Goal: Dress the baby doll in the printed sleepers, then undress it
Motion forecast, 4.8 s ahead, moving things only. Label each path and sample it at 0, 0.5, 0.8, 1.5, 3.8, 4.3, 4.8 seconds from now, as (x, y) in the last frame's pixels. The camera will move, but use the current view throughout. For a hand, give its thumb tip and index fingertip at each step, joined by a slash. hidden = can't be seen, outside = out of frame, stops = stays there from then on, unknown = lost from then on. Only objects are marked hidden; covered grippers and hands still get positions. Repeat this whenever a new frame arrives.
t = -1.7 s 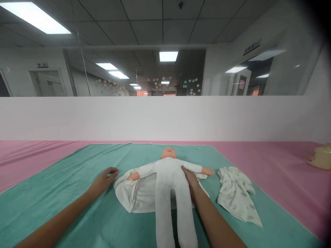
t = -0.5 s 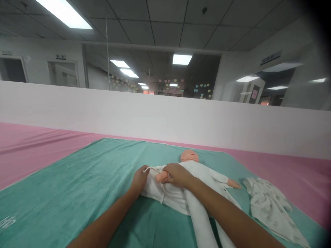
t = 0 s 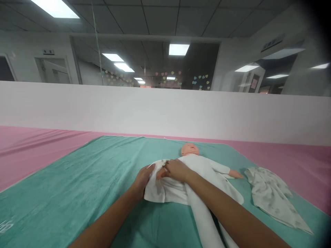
printed sleeper top: (168, 187) (173, 183) (175, 186) (182, 175) stops
left hand: (158, 165)/(163, 170) (165, 171)/(168, 175) (170, 180)/(171, 171) (173, 184)/(175, 176) unknown
right hand: (163, 175)/(166, 173) (174, 169)/(173, 166) (174, 167)/(171, 165) (189, 154)/(185, 149) (234, 180)/(226, 171) outside outside

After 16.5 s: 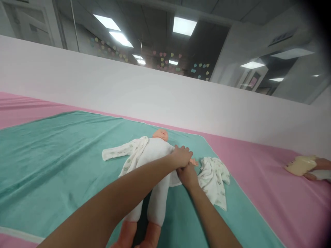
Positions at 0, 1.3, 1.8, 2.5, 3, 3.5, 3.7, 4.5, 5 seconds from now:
baby doll: (154, 157) (142, 151) (145, 156) (143, 175) (143, 175) (143, 175) (143, 175) (134, 171) (139, 167)
printed sleeper top: (138, 152) (177, 168) (175, 169) (159, 153) (159, 162) (152, 155) (152, 152) (150, 156) (148, 160)
left hand: (186, 161)/(188, 157) (170, 148)/(169, 148) (178, 154)/(176, 148) (158, 139)/(158, 140) (161, 152)/(164, 147) (145, 135)/(143, 134) (144, 137)/(144, 135) (127, 156)/(129, 158) (133, 154)/(127, 160)
right hand: (178, 163)/(178, 159) (194, 151)/(193, 153) (188, 155)/(184, 150) (144, 178)/(139, 164) (130, 191)/(125, 183) (131, 186)/(124, 179) (139, 174)/(141, 167) (130, 182)/(128, 183) (159, 159)/(157, 160)

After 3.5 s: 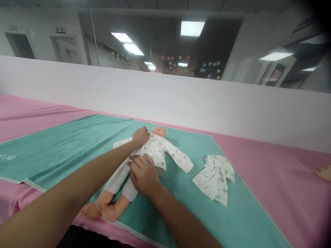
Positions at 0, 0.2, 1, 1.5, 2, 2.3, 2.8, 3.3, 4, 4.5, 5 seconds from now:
baby doll: (139, 160) (139, 160) (135, 158) (140, 157) (145, 157) stops
printed sleeper top: (155, 151) (155, 148) (153, 150) (150, 153) (152, 152) (150, 151) (150, 151) (150, 152) (151, 152) (136, 143) (136, 143)
left hand: (149, 133)/(147, 132) (148, 134)/(148, 132) (132, 148)/(134, 151) (137, 147)/(132, 153) (139, 151)/(136, 154) (140, 146)/(138, 149) (145, 141)/(144, 143) (145, 145)/(138, 149) (154, 136)/(155, 137) (149, 139)/(153, 138) (141, 143)/(144, 141)
right hand: (133, 171)/(128, 165) (140, 163)/(143, 158) (132, 168)/(132, 169) (159, 152)/(157, 153) (150, 157)/(152, 145) stops

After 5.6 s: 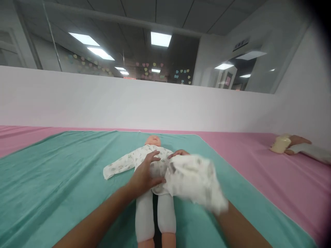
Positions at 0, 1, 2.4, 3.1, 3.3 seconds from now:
printed sleeper pants: (192, 179) (168, 173) (153, 210) (171, 202) (166, 209)
left hand: (161, 177)/(158, 153) (153, 160)/(154, 164) (149, 153)/(155, 156) (146, 158)/(151, 162) (156, 170)/(162, 159)
right hand: (182, 157)/(176, 155) (175, 167)/(173, 167) (173, 188)/(161, 171) (177, 165)/(170, 150) (165, 191)/(159, 167)

